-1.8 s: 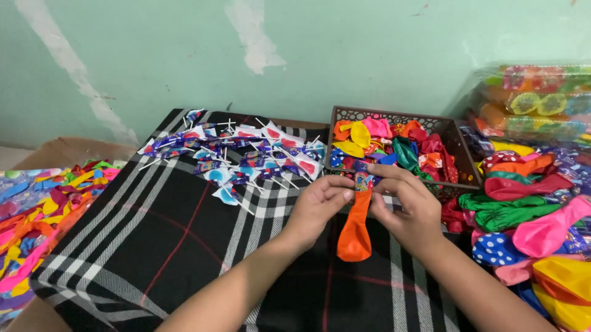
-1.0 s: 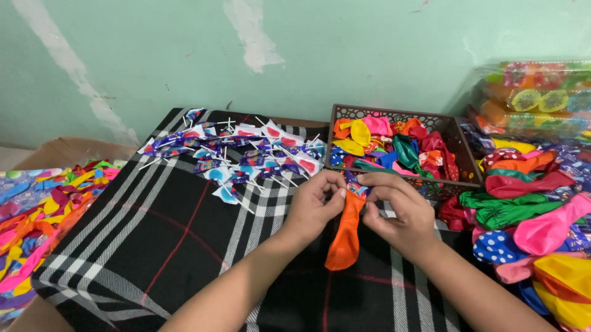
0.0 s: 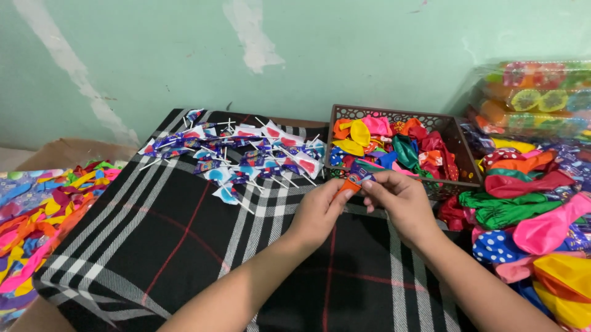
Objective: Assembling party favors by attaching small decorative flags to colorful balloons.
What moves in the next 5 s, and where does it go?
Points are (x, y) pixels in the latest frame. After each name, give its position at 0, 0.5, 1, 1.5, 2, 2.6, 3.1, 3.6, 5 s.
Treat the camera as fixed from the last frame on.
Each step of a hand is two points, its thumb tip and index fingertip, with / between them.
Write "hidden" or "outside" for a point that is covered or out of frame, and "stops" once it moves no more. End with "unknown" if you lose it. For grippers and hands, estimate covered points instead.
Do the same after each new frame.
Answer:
orange balloon: (347, 188) (344, 197) (382, 189) (547, 170) (526, 172) stops
purple-wrapped flag-like lollipop: (361, 172) (367, 179) (419, 149) (588, 154) hidden hidden hidden hidden hidden
purple-wrapped flag-like lollipop: hidden hidden hidden hidden hidden hidden (288, 170) (347, 150) (376, 101)
left hand: (351, 191)/(351, 192) (360, 198)/(358, 193) (358, 206)/(360, 205) (336, 188)/(344, 194) (273, 138)/(281, 136) (258, 153)/(262, 149) (258, 146)/(265, 142) (349, 162)/(341, 159) (326, 163)/(340, 162)
right hand: (366, 183)/(366, 183) (360, 186)/(363, 187) (415, 153)/(413, 156) (586, 151)/(582, 156) (539, 137)/(566, 133) (294, 182)/(288, 177) (296, 181)/(296, 178) (353, 162)/(353, 154) (375, 113)/(374, 119)

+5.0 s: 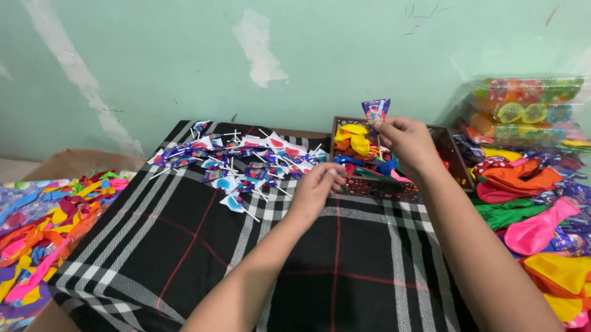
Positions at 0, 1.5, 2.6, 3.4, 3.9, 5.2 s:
yellow balloon: (356, 132) (360, 168) (353, 204) (367, 227) (352, 204) (345, 210)
purple-wrapped flag-like lollipop: (376, 113) (393, 155) (401, 157) (414, 159) (405, 165) (356, 171)
left hand: (331, 170)/(343, 169) (330, 169)/(331, 162) (353, 192)/(349, 159) (365, 234)/(361, 226) (360, 195)/(361, 185) (350, 182)/(352, 178)
right hand: (375, 123)/(374, 129) (391, 170)/(394, 166) (398, 171)/(398, 166) (403, 165)/(405, 161) (392, 175)/(397, 174) (375, 174)/(377, 161)

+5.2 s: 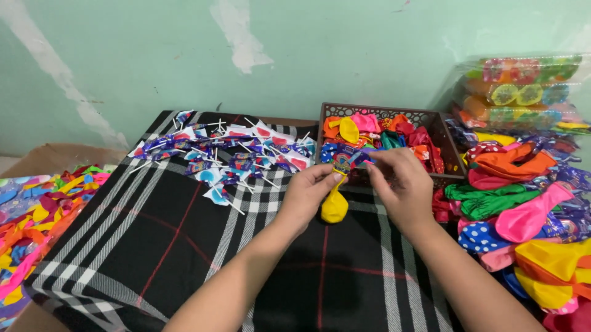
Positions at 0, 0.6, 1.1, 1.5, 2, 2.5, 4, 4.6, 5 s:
yellow balloon: (334, 203) (341, 210) (335, 215) (344, 218) (344, 217) (345, 230) (356, 184) (425, 193) (534, 238)
purple-wrapped flag-like lollipop: (346, 161) (347, 162) (353, 165) (356, 167) (357, 169) (355, 180) (371, 168) (473, 155) (582, 207)
left hand: (340, 174)/(342, 169) (347, 175)/(349, 174) (350, 180)/(350, 179) (355, 182)/(356, 185) (348, 181)/(349, 176) (351, 191)/(348, 191) (352, 188)/(353, 191) (363, 212)/(362, 217) (357, 211)/(356, 216)
right hand: (365, 165)/(368, 151) (352, 176)/(351, 174) (360, 172)/(362, 174) (361, 174)/(362, 174) (362, 175)/(364, 177) (359, 183)/(361, 187) (361, 170)/(365, 173) (461, 155)/(461, 153) (571, 206)/(580, 202)

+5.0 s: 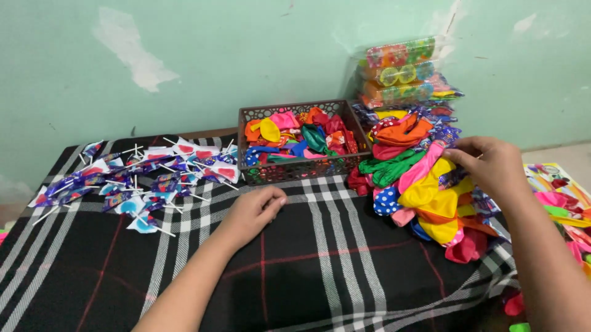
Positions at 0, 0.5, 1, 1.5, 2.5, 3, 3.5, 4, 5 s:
purple-wrapped flag-like lollipop: hidden hidden hidden hidden (251, 159) (248, 158) (261, 149) (260, 157) (299, 102)
left hand: (282, 200)/(284, 205) (219, 169)/(223, 172) (163, 165)/(168, 157) (168, 164)/(175, 157) (251, 168)/(248, 167) (247, 168)/(246, 169) (250, 168)/(252, 159) (256, 173)/(254, 161) (228, 164)/(234, 155)
right hand: (447, 154)/(453, 149) (435, 130)/(438, 128) (240, 168)/(238, 169) (222, 178)/(222, 178) (266, 161)/(263, 156) (256, 167)/(258, 161) (267, 158)/(269, 153) (263, 164)/(266, 159) (296, 111)/(300, 114)

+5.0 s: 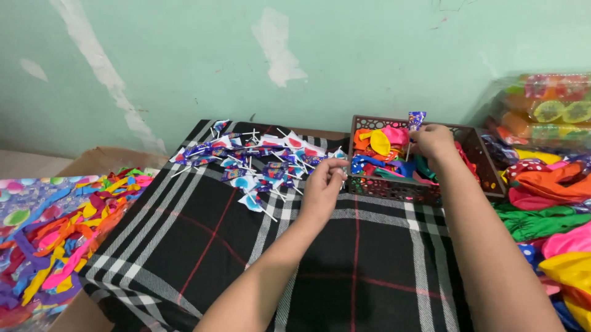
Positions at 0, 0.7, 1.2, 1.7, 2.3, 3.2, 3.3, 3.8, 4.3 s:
pink balloon: hidden (359, 173) (340, 174) (362, 181) (373, 205) (359, 209) (360, 212) (352, 214) (353, 220)
purple-wrapped flag-like lollipop: (416, 123) (379, 166) (372, 175) (390, 161) (398, 171) (382, 182) (380, 182) (378, 177) (386, 176)
left hand: (339, 172)/(347, 164) (352, 171)/(365, 174) (321, 156)/(328, 151) (352, 179)/(354, 165) (365, 193)/(372, 172) (368, 194)/(373, 173) (366, 195)/(373, 176) (367, 195)/(349, 159) (373, 199)/(358, 157)
right hand: (409, 131)/(413, 135) (370, 176)/(371, 176) (370, 187)/(368, 187) (387, 174)/(389, 174) (392, 175)/(395, 165) (372, 192)/(374, 185) (370, 195)/(375, 190) (370, 195)/(372, 189) (379, 185)/(382, 185)

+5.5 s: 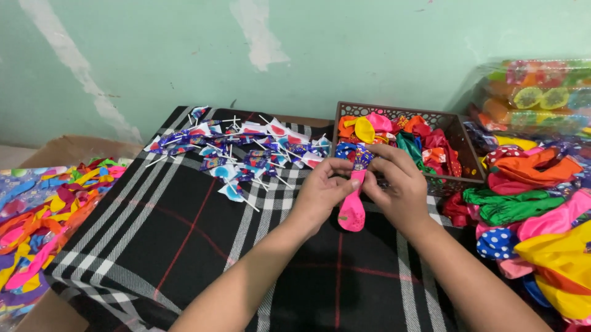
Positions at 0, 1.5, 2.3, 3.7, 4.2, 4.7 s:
pink balloon: (352, 207) (343, 202) (348, 184) (419, 179) (587, 270) (568, 265)
purple-wrapped flag-like lollipop: (362, 159) (363, 162) (371, 163) (477, 139) outside outside
left hand: (361, 183)/(354, 162) (355, 178)/(359, 181) (359, 184)/(357, 174) (356, 192)/(358, 181) (346, 194)/(349, 188) (336, 184)/(341, 176)
right hand: (367, 165)/(369, 168) (369, 168)/(374, 170) (363, 170)/(365, 148) (468, 142)/(475, 124) outside outside

